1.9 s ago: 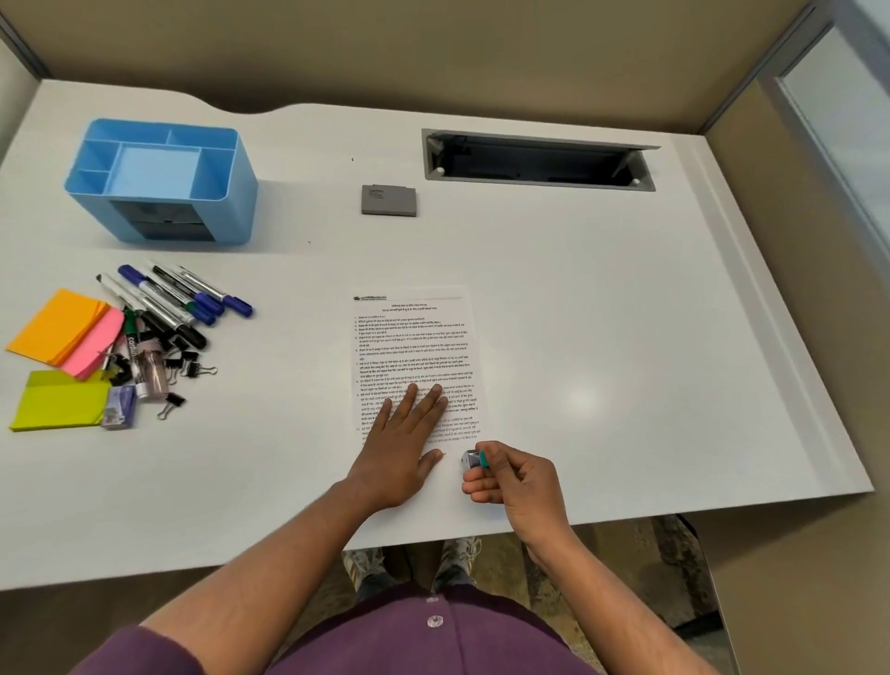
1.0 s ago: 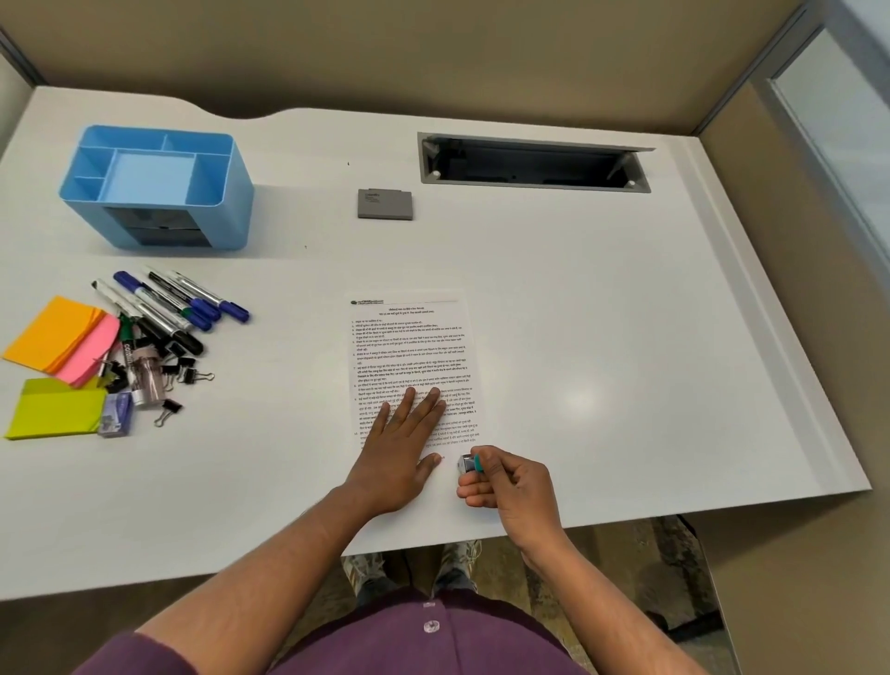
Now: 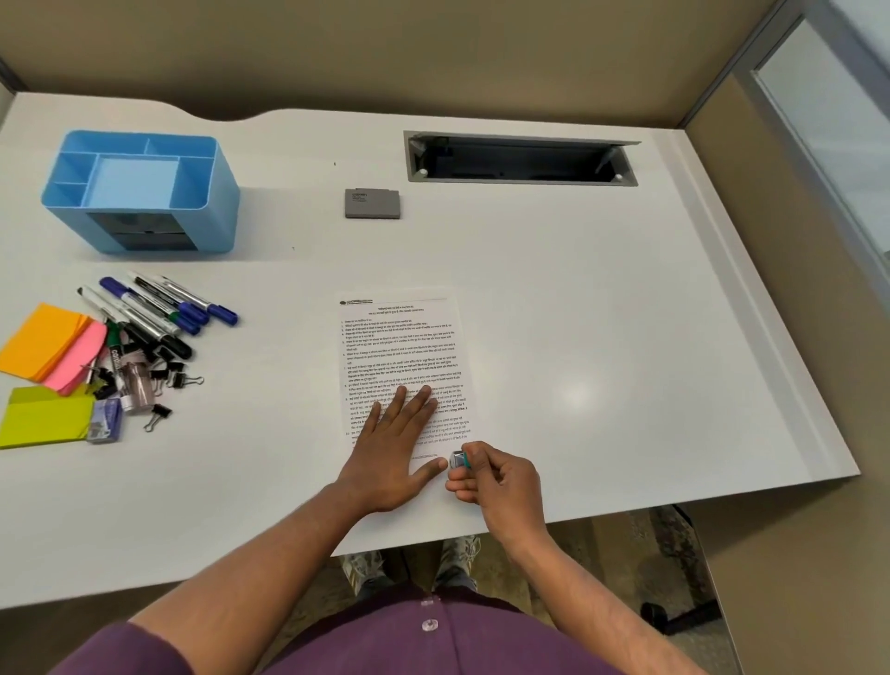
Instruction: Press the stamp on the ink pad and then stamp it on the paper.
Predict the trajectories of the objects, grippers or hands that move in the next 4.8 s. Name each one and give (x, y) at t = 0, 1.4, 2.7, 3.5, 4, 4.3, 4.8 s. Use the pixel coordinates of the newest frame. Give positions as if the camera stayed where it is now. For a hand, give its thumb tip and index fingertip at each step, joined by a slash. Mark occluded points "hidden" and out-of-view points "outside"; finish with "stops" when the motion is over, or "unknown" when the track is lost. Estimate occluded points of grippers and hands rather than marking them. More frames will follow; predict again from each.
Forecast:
teal and silver date stamp: (460, 461) (460, 457) (501, 428) (490, 388) (464, 339) (432, 292) (395, 207)
left hand: (443, 457)/(433, 396) (434, 452)/(431, 396) (428, 442)/(431, 393) (464, 381)/(471, 399) (450, 340)/(458, 346) (409, 294)/(419, 297) (347, 226)/(343, 212)
right hand: (472, 445)/(457, 451) (473, 441)/(457, 451) (521, 417)/(501, 419) (504, 395)/(508, 391) (474, 355)/(473, 352) (440, 308)/(445, 300) (396, 221)/(403, 217)

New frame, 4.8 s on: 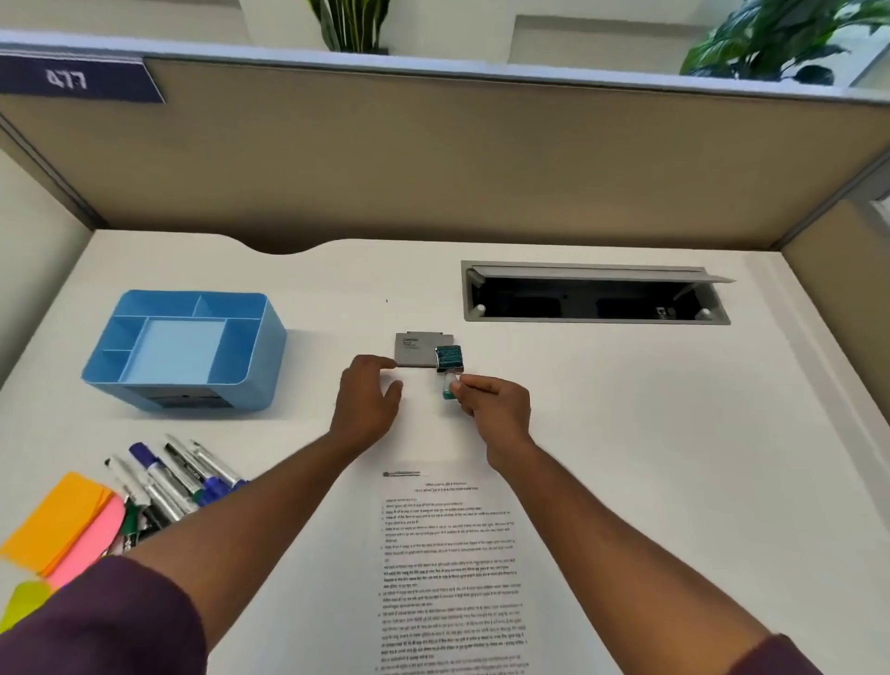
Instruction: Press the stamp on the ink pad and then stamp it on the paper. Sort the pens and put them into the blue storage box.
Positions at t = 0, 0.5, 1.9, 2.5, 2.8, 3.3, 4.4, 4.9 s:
teal and silver date stamp: (449, 369) (440, 349) stops
left hand: (395, 386)/(391, 367) (405, 363)/(398, 330) (414, 544)/(384, 486) (291, 613)/(267, 551) (175, 575)/(162, 521) (105, 490)/(89, 457) (154, 458)/(160, 427) (162, 462)/(159, 426)
right hand: (450, 389)/(459, 383) (440, 361)/(446, 364) (495, 511)/(504, 473) (375, 578)/(385, 525) (269, 568)/(282, 522) (228, 505)/(238, 461) (215, 471)/(216, 464) (203, 497)/(220, 461)

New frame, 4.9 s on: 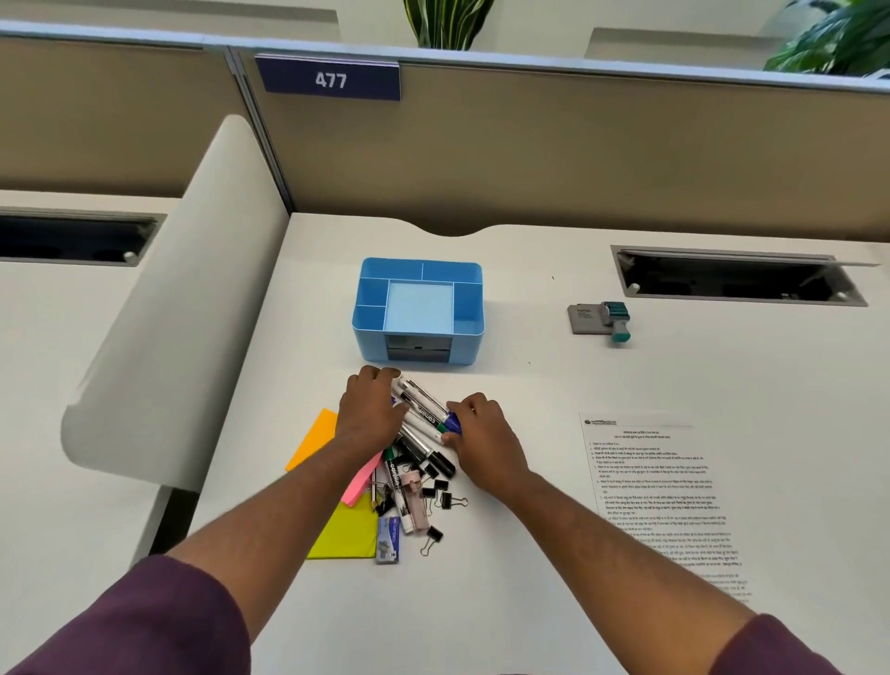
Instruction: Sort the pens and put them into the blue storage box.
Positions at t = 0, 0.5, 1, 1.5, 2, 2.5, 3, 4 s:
bunch of blue-capped markers: (428, 405) (444, 409) (493, 403) (453, 370) (389, 276) (368, 283) stops
bunch of black and blue markers: (423, 443) (423, 443) (423, 443) (423, 443) (423, 443) (423, 443) (403, 429) (484, 398)
left hand: (405, 402)/(395, 373) (432, 423)/(437, 370) (490, 428)/(493, 413) (464, 394)/(459, 361) (386, 347)/(351, 303) (378, 359)/(337, 315) (364, 413)/(377, 389) (462, 439)/(460, 439)
right hand: (445, 432)/(450, 404) (490, 454)/(484, 431) (493, 423)/(496, 379) (456, 375)/(445, 364) (400, 272)/(393, 263) (395, 278)/(396, 243) (424, 449)/(429, 419) (483, 403)/(470, 402)

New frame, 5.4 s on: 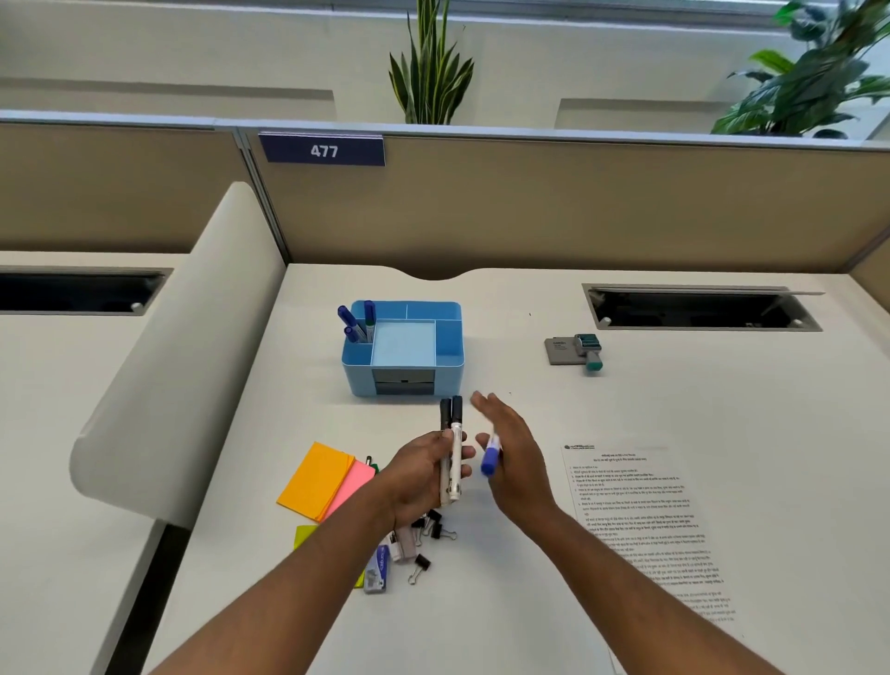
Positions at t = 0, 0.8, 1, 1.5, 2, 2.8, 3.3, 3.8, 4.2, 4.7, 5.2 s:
bunch of black and blue markers: (453, 445) (456, 424) (473, 436) (464, 448) (388, 313) (359, 308) (369, 318) stops
left hand: (447, 432)/(465, 439) (468, 442)/(467, 414) (479, 461)/(486, 435) (476, 461)/(479, 443) (387, 362)/(343, 319) (373, 341)/(347, 309) (364, 338)/(348, 302) (369, 337)/(354, 302) (369, 342)/(353, 305) (364, 348)/(344, 309) (361, 348)/(345, 315)
right hand: (486, 442)/(472, 402) (478, 440)/(484, 403) (475, 442)/(454, 413) (456, 451)/(454, 438) (401, 313)/(402, 301) (358, 298)/(356, 285) (397, 327)/(386, 285) (381, 315)/(352, 296) (388, 291)/(384, 280) (360, 277)/(351, 257) (357, 311)/(341, 285)

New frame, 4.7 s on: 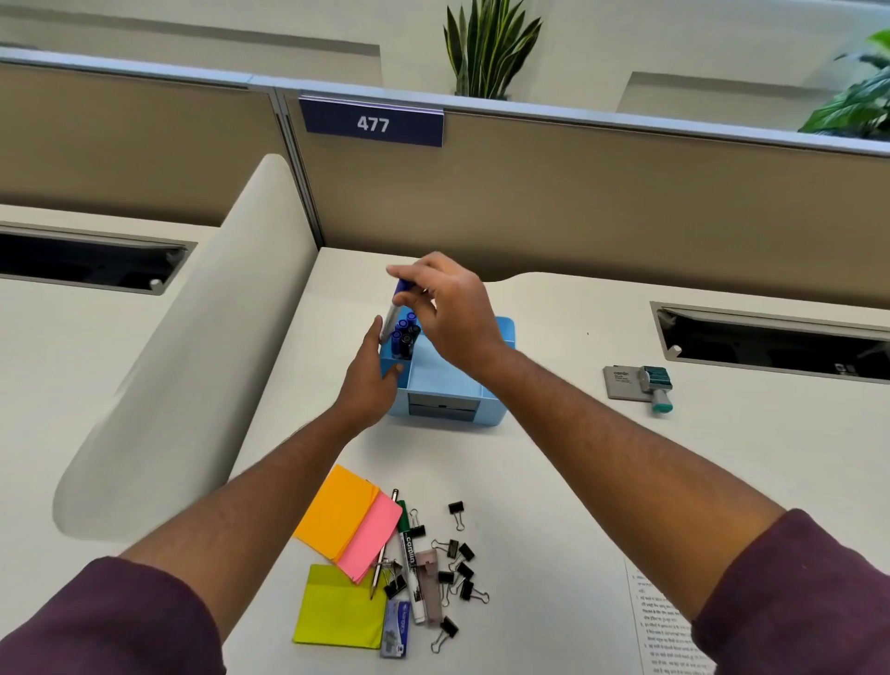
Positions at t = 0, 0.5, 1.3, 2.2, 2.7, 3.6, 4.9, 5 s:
green-capped marker: (410, 560) (410, 560) (410, 560) (414, 564) (418, 541) (386, 334) stops
left hand: (401, 365)/(381, 317) (397, 366)/(382, 324) (388, 385)/(360, 347) (383, 417)/(363, 376) (392, 393)/(369, 352) (389, 377)/(371, 344) (387, 367)/(366, 317) (387, 374)/(363, 327)
right hand: (407, 291)/(399, 266) (399, 325)/(382, 294) (437, 375)/(436, 362) (394, 527)/(416, 492) (401, 507)/(421, 486) (391, 320)/(393, 298) (413, 354)/(422, 300) (415, 354)/(425, 307)

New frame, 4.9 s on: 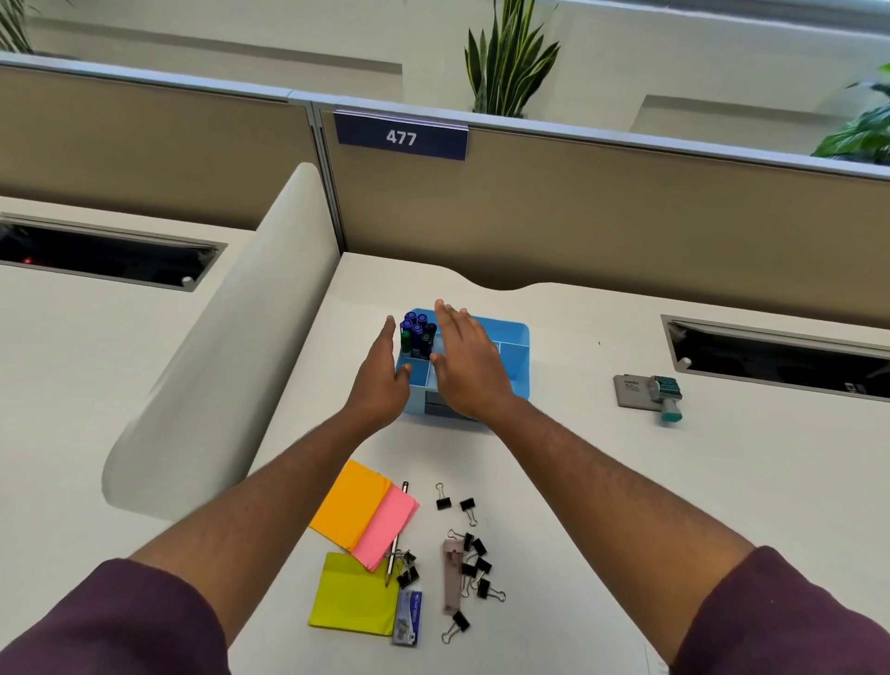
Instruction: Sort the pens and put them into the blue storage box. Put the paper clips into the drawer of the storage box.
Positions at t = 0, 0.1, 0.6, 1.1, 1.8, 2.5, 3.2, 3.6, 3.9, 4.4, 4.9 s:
bunch of black binder clips: (474, 562) (474, 562) (474, 562) (474, 562) (474, 562) (511, 553) (491, 553) (487, 545) (493, 543) (508, 542) (496, 546)
small cluster of black binder clips: (407, 569) (407, 569) (407, 569) (406, 571) (420, 565) (419, 554) (419, 558) (419, 552) (418, 533) (458, 543) (477, 546)
slim silver pen: (396, 534) (396, 534) (396, 534) (396, 534) (404, 518) (426, 525) (428, 517) (433, 519) (430, 521) (440, 521) (418, 536)
left hand: (407, 366)/(388, 318) (406, 372)/(385, 327) (402, 464)/(403, 444) (425, 570)/(422, 537) (429, 567)/(430, 538) (418, 561)/(435, 540) (424, 572)/(440, 541) (422, 565)/(438, 540) (415, 518)/(429, 504) (448, 558)/(477, 526) (490, 520)/(496, 523)
right hand: (432, 354)/(442, 303) (434, 353)/(445, 309) (446, 489)/(440, 482) (470, 537)/(437, 503) (451, 630)/(461, 529) (508, 639)/(517, 523) (486, 617)/(483, 531) (491, 571)/(487, 549) (509, 567)/(504, 552) (527, 563)/(519, 554) (485, 587)/(512, 513)

